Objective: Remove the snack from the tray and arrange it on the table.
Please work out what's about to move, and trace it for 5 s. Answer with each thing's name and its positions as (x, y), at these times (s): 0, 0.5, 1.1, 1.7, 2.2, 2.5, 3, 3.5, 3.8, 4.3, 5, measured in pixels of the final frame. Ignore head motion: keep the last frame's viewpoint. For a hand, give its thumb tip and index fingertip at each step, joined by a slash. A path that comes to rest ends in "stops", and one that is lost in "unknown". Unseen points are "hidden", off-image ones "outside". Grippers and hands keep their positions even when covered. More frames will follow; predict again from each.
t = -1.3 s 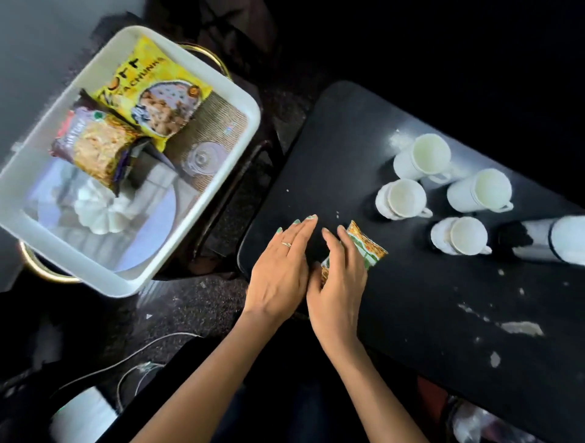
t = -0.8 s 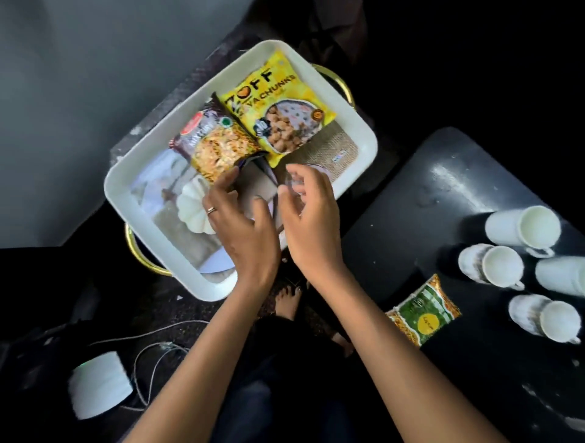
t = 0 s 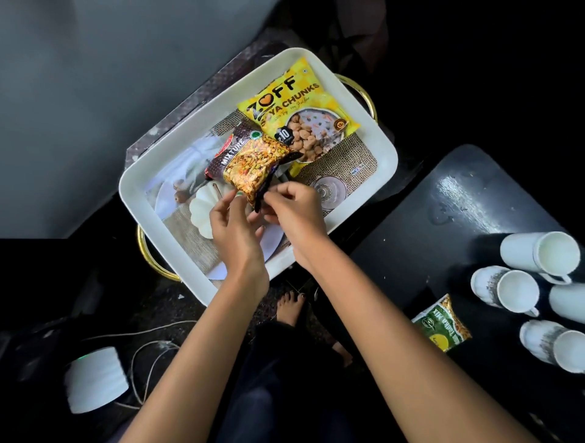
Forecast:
maroon Mixture snack packet: (250, 163) (325, 224) (494, 382) (497, 405) (504, 394) (508, 395) (499, 379) (499, 379) (499, 379) (499, 379) (504, 397)
yellow Zoff soya chunks packet: (298, 115) (298, 115) (298, 115) (298, 115) (298, 115) (298, 115) (298, 115) (298, 115) (295, 115) (362, 205) outside
left hand: (241, 195)/(238, 192) (310, 211)/(324, 212) (495, 367)/(478, 343) (476, 411)/(492, 372) (485, 399)/(501, 365) (482, 399)/(501, 368) (403, 257)/(417, 232) (284, 179)/(272, 161) (288, 184)/(283, 166) (347, 179)/(360, 190) (573, 422)/(537, 378)
right hand: (266, 195)/(263, 198) (342, 272)/(350, 277) (518, 378)/(512, 366) (489, 406)/(525, 397) (491, 394)/(509, 371) (489, 395)/(518, 379) (429, 263)/(422, 247) (300, 146)/(326, 153) (299, 155)/(303, 157) (370, 249)/(374, 225) outside

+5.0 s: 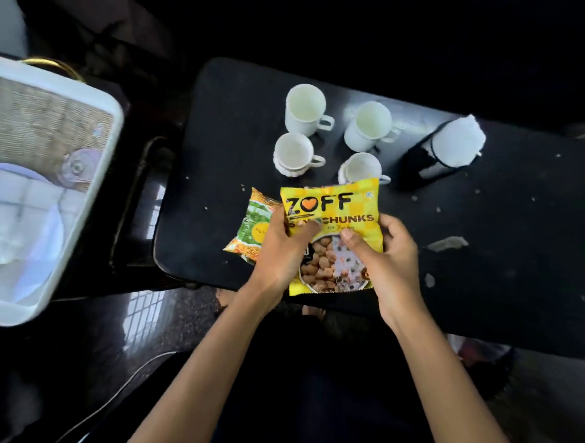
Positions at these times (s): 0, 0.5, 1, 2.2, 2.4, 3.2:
maroon Mixture snack packet: (307, 234) (332, 242) (319, 242) (317, 237) (322, 239) (322, 239)
yellow Zoff soya chunks packet: (332, 237) (384, 267) (387, 263) stops
left hand: (324, 216)/(311, 203) (349, 250)/(345, 217) (344, 260)/(337, 224) (284, 229)/(278, 196) (317, 226)/(314, 185) (350, 205)/(338, 163)
right hand: (344, 228)/(361, 212) (400, 268)/(415, 256) (359, 265)/(374, 231) (305, 260)/(319, 217) (338, 232)/(362, 198) (357, 210)/(391, 176)

